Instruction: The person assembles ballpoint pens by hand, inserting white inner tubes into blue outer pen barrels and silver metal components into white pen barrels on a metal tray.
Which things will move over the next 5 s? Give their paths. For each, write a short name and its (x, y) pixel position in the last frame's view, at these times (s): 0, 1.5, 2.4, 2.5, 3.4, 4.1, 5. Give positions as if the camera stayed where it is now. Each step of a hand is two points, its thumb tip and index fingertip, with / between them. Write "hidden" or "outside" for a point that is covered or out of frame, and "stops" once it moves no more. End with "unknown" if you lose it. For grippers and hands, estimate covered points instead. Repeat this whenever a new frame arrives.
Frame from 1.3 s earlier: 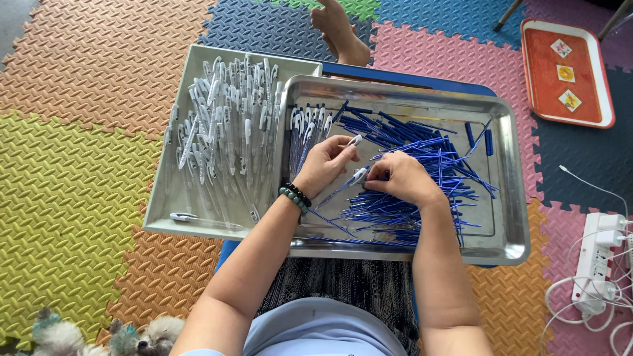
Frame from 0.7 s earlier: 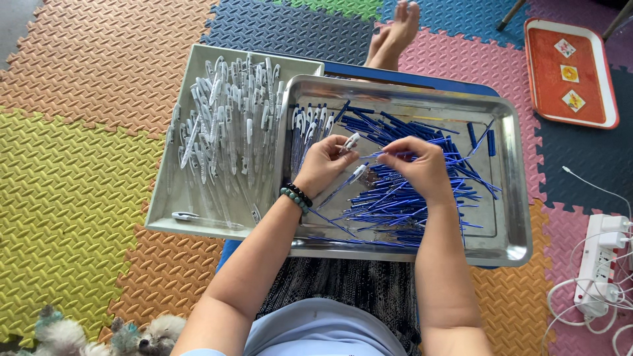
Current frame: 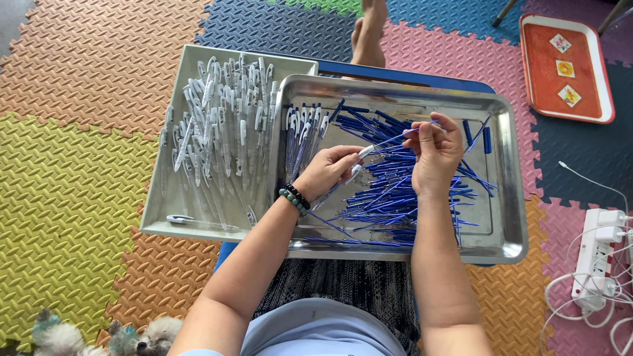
short blue pen plunger: hidden (370, 138) (388, 134) (386, 136) (382, 137) (378, 137) (373, 141)
left hand: (356, 154)/(365, 148) (346, 143)/(353, 134) (358, 158)/(364, 150) (357, 157)/(363, 151) (358, 157)/(365, 148) (356, 155)/(363, 145) (354, 154)/(362, 147)
right hand: (427, 124)/(433, 116) (372, 143)/(375, 137) (390, 131)/(399, 119) (388, 131)/(396, 121) (381, 136)/(386, 124) (387, 132)/(382, 131) (376, 135)/(371, 138)

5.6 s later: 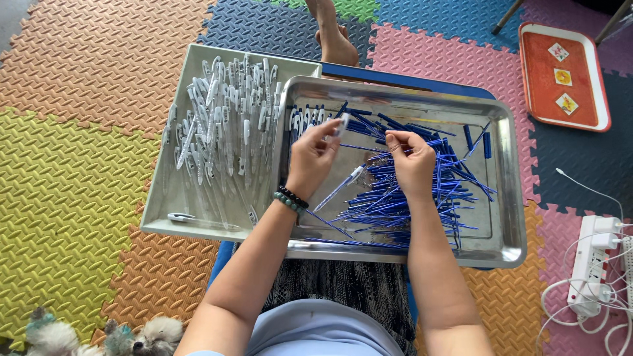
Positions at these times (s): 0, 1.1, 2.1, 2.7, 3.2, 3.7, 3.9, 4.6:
clear pen with white clip and blue refill: (339, 189) (341, 186) (317, 142) hidden hidden hidden hidden hidden
clear pen barrel with white clip: hidden hidden (273, 127) (353, 176) (342, 163) (334, 154) (340, 161) (350, 176)
thin blue ink refill: (364, 148) (364, 148) (364, 148) (364, 148) (364, 148) (373, 143) (383, 121) (401, 125)
left hand: (339, 140)/(341, 120) (343, 196)/(340, 184) (280, 130)/(278, 123) (369, 167)/(371, 150) (354, 150)/(358, 139) (337, 143)/(344, 131) (346, 147)/(351, 135) (359, 164)/(367, 152)
right hand: (387, 135)/(387, 134) (389, 141)/(387, 139) (383, 142)/(384, 137) (374, 143)/(382, 138) (374, 142)/(374, 139) (375, 145)/(378, 145) (384, 137)/(395, 117) (388, 137)/(398, 129)

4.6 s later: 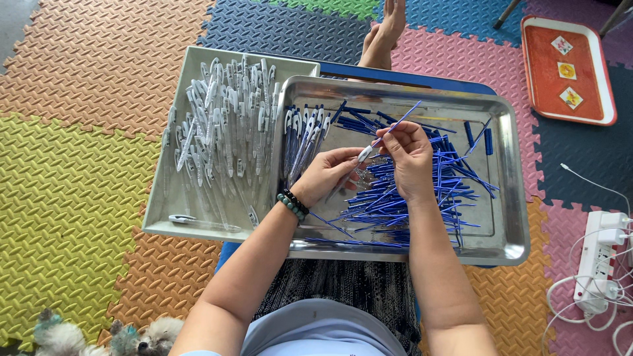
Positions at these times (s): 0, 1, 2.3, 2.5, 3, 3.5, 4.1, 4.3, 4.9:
clear pen barrel with white clip: (349, 174) (347, 170) (331, 158) (334, 159) (344, 168) stops
short blue pen plunger: hidden hidden (366, 148) (369, 147) (380, 139) (379, 141) (375, 145) (371, 150) (367, 148)
left hand: (358, 162)/(365, 150) (354, 158)/(363, 147) (350, 151)/(351, 150) (355, 155)/(354, 154) (355, 156)/(367, 156) stops
right hand: (386, 134)/(396, 126) (379, 134)/(377, 134) (364, 151)/(372, 137) (376, 142)/(380, 139) (397, 131)/(397, 128) (387, 135)/(388, 132) (379, 140)/(382, 134) (373, 144)/(379, 139) (362, 149)/(362, 144)

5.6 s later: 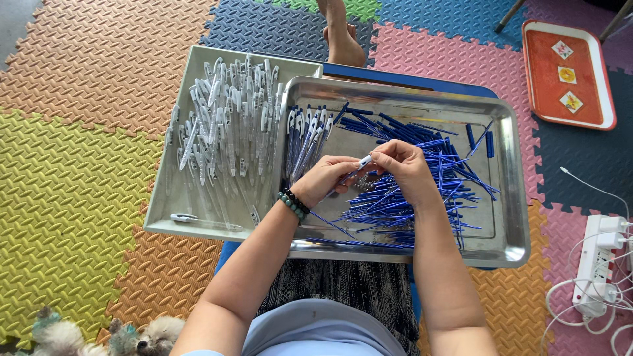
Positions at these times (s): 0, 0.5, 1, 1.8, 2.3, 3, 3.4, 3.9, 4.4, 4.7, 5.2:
clear pen barrel with white clip: (349, 174) (350, 174) (349, 173) (346, 158) (354, 165) stops
thin blue ink refill: hidden hidden hidden (391, 151) (414, 126) (374, 132) (402, 122) (406, 131) (390, 160) (388, 158) (385, 163)
left hand: (355, 167)/(368, 163) (358, 167)/(370, 163) (358, 163)/(369, 160) (346, 147)/(353, 135) (355, 162)/(360, 136) (360, 165)/(364, 140) (355, 157)/(360, 138) (356, 158)/(358, 135) stops
right hand: (370, 155)/(373, 157) (373, 153)/(378, 157) (371, 150)/(372, 147) (389, 153)/(391, 144) (393, 135)/(394, 135) (370, 143)/(365, 134) (394, 131)/(384, 129) (387, 137)/(386, 138) (358, 153)/(369, 154) (354, 151)/(365, 153) (353, 153)/(363, 156)

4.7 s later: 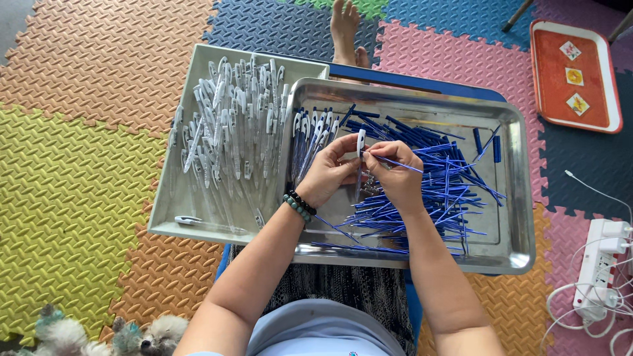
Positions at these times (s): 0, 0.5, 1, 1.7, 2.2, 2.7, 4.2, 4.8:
thin blue ink refill: (395, 162) (392, 166) (390, 173) (420, 152) (426, 155) (430, 153) (427, 148) (436, 147)
left hand: (362, 159)/(362, 134) (362, 161)/(361, 135) (362, 160)/(363, 138) (367, 175)/(374, 153) (373, 181)/(377, 162) (366, 177)/(369, 159) (361, 168)/(367, 153) (360, 171)/(366, 156)
right hand: (361, 154)/(372, 156) (360, 156)/(370, 159) (361, 160)/(368, 163) (383, 142)/(384, 147) (395, 142)/(390, 141) (431, 130)/(398, 138) (388, 141)/(394, 139) (403, 137)/(404, 131)

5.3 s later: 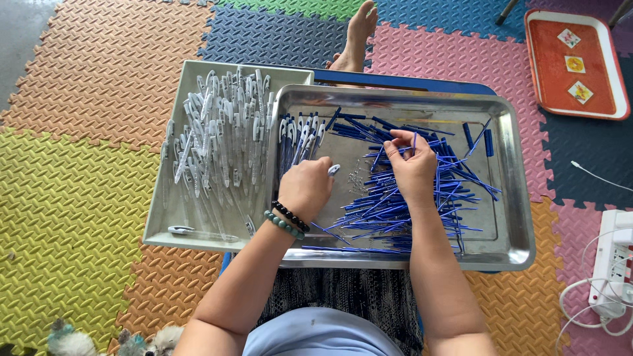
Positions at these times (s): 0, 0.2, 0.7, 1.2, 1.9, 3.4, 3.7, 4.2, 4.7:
clear pen barrel with white clip: (321, 178) (321, 182) (308, 181) (309, 173) (239, 165) stops
thin blue ink refill: (413, 144) (379, 157) (378, 157) (373, 149) (414, 137) (389, 173) stops
left hand: (330, 181)/(327, 173) (329, 184)/(324, 179) (311, 184)/(312, 174) (318, 174)/(320, 161) (303, 159)/(293, 152) (361, 168)/(360, 145) stops
right hand: (384, 146)/(391, 135) (362, 165)/(363, 152) (379, 157)/(374, 154) (380, 156)/(377, 147) (414, 133)/(394, 139) (356, 159)/(374, 167) stops

